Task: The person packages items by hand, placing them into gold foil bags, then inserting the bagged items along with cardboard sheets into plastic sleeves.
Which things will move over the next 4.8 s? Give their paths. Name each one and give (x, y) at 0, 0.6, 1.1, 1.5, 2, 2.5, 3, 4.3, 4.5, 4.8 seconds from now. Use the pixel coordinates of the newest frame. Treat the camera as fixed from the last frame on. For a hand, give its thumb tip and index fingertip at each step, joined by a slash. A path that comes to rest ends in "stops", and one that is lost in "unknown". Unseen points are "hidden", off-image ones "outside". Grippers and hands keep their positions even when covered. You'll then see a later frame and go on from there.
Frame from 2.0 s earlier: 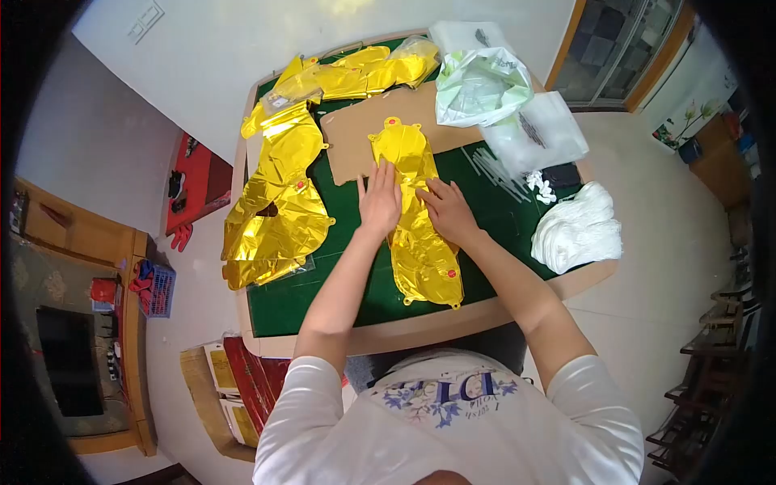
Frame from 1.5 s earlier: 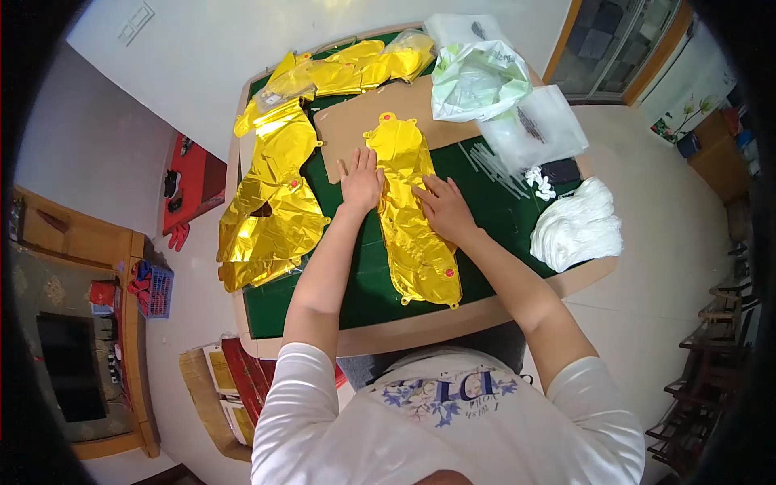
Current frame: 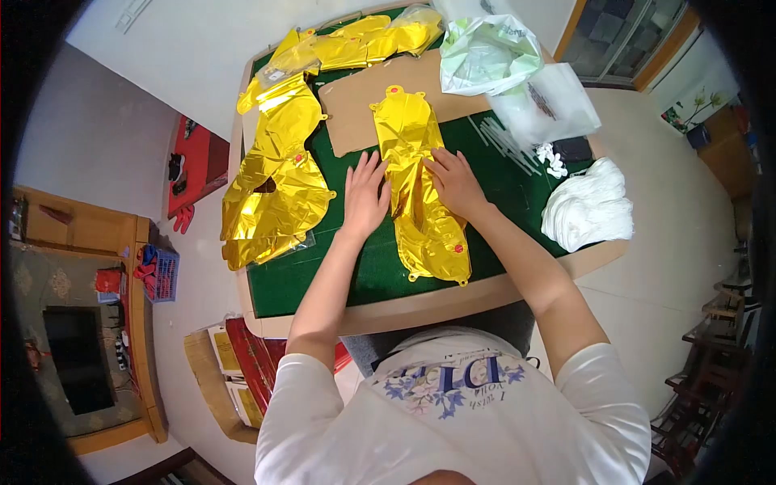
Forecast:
left hand: (388, 184)/(386, 162) (402, 180)/(398, 156) (395, 211)/(389, 181) (405, 232)/(396, 194) (409, 233)/(405, 199) (394, 180)/(390, 157) (392, 146)/(383, 124) (390, 185)/(360, 158) (394, 203)/(368, 174) (398, 222)/(375, 191)

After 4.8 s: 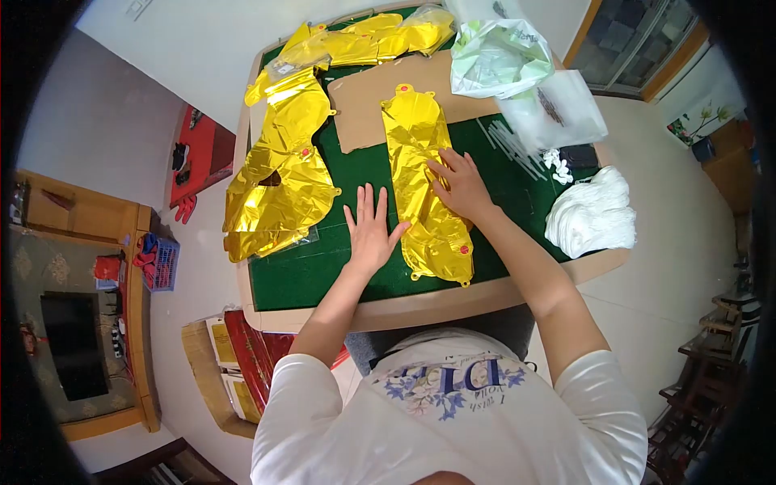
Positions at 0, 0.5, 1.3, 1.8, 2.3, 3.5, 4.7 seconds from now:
long gold foil balloon: (423, 186) (425, 185) (425, 185) (424, 183) (424, 182) (421, 160) (424, 198)
stack of cardboard sheets: (257, 121) (257, 121) (257, 121) (257, 121) (257, 121) (257, 121) (301, 121)
left hand: (403, 221)/(381, 189) (417, 208)/(415, 183) (417, 209)/(413, 182) (409, 205)/(408, 179) (419, 208)/(410, 176) (419, 211)/(412, 184) (421, 211)/(413, 181)

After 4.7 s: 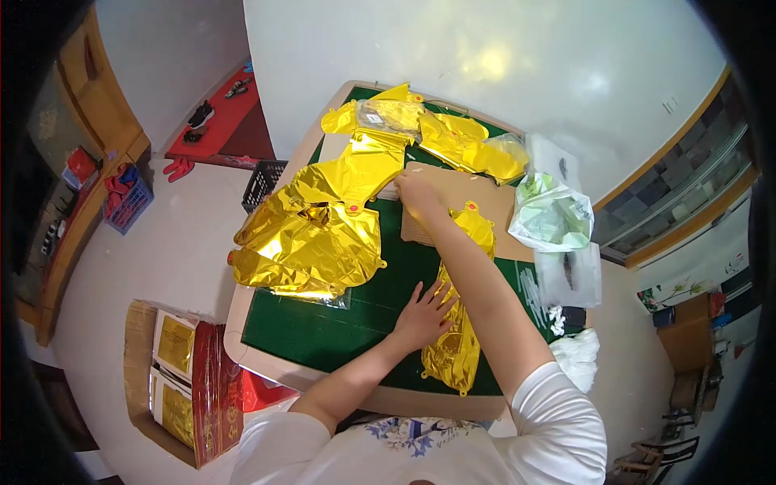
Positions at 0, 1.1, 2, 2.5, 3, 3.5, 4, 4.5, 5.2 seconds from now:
cardboard sheet with hang slot: hidden hidden (408, 185) (405, 186) (403, 189) (388, 170) (434, 239) (430, 216) (513, 367)
stack of cardboard sheets: (390, 190) (399, 188) (406, 182) stops
right hand: (400, 188)/(400, 186) (407, 194)/(406, 191) (414, 204)/(413, 207) (411, 208)/(405, 197) (412, 212)/(404, 198) (419, 166)/(417, 163) (478, 268)/(476, 263) (466, 231)/(467, 226) (547, 381)/(548, 371)

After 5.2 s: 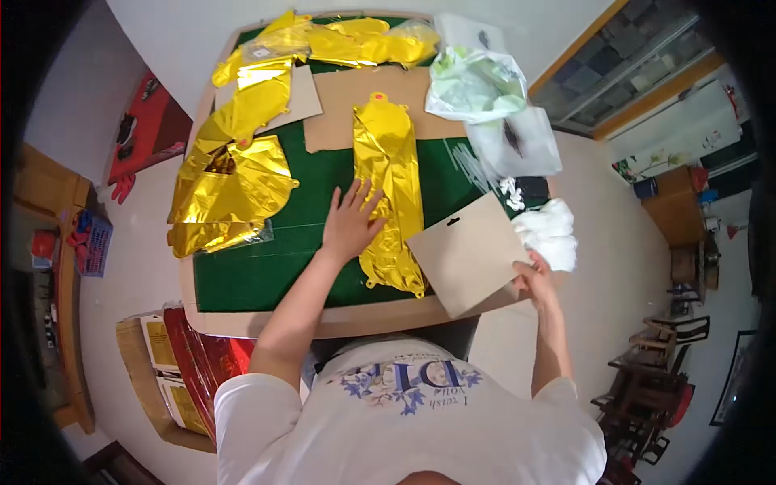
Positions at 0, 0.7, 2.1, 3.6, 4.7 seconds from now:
long gold foil balloon: (390, 194) (397, 209) (385, 205) (393, 225) (393, 225)
cardboard sheet with hang slot: (469, 255) (401, 147) (383, 148) (386, 165) (386, 167)
left hand: (382, 221)/(380, 191) (383, 219)/(382, 191) (382, 222)/(377, 193) (367, 219)/(371, 203) (346, 219)/(360, 205)
right hand: (515, 264)/(515, 253) (432, 184)/(428, 178) (401, 198)/(393, 183) (425, 205)/(417, 190) (435, 205)/(425, 195)

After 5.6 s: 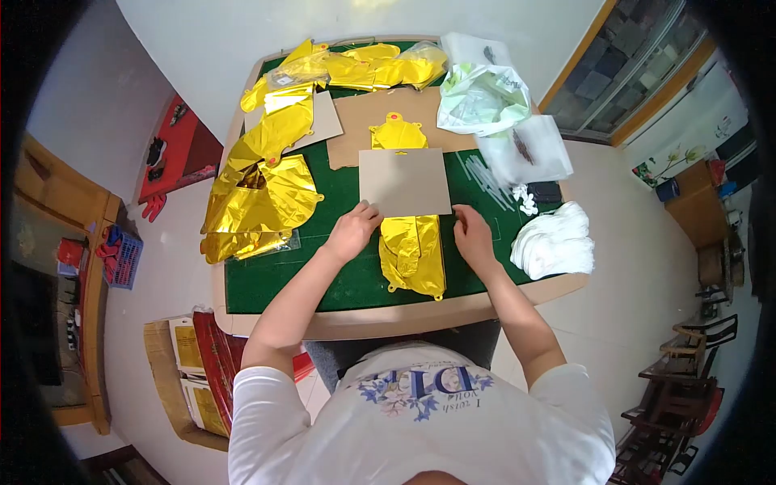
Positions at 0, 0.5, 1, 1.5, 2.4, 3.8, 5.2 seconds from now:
left hand: (369, 229)/(381, 216) (374, 228)/(387, 214) (375, 228)/(395, 213) stops
right hand: (458, 225)/(454, 210) (453, 225)/(441, 207) (453, 228)/(447, 211) (445, 238)/(440, 215) (456, 226)/(443, 207) (444, 229)/(444, 212) (429, 226)/(415, 218)

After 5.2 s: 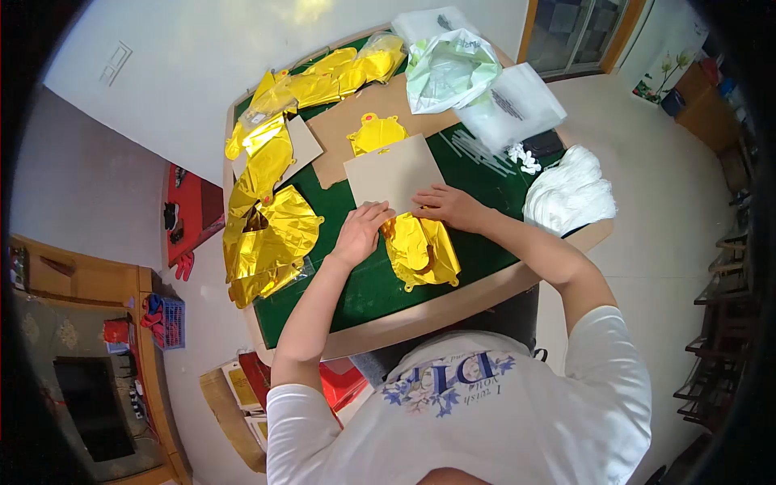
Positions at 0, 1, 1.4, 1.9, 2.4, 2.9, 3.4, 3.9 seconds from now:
long gold foil balloon: (415, 230) (410, 221) (394, 196) (394, 176) (393, 174) (394, 173) (391, 166) (391, 166)
cardboard sheet with hang slot: (393, 177) (389, 171) (393, 167) (358, 183) (356, 181) (356, 177) (361, 188) (362, 191)
left hand: (373, 230)/(392, 212) (383, 235)/(385, 213) (382, 217)/(379, 207) (381, 202)/(372, 209) (381, 201)/(373, 207) (379, 199)/(369, 194) (417, 200)/(406, 178) (417, 200)/(405, 176)
right hand: (431, 217)/(414, 213) (425, 209)/(414, 207) (420, 200)/(414, 192) (418, 178)/(424, 161) (415, 170)/(424, 173) (417, 168)/(425, 169) (414, 165)/(426, 163) (415, 160)/(421, 162)

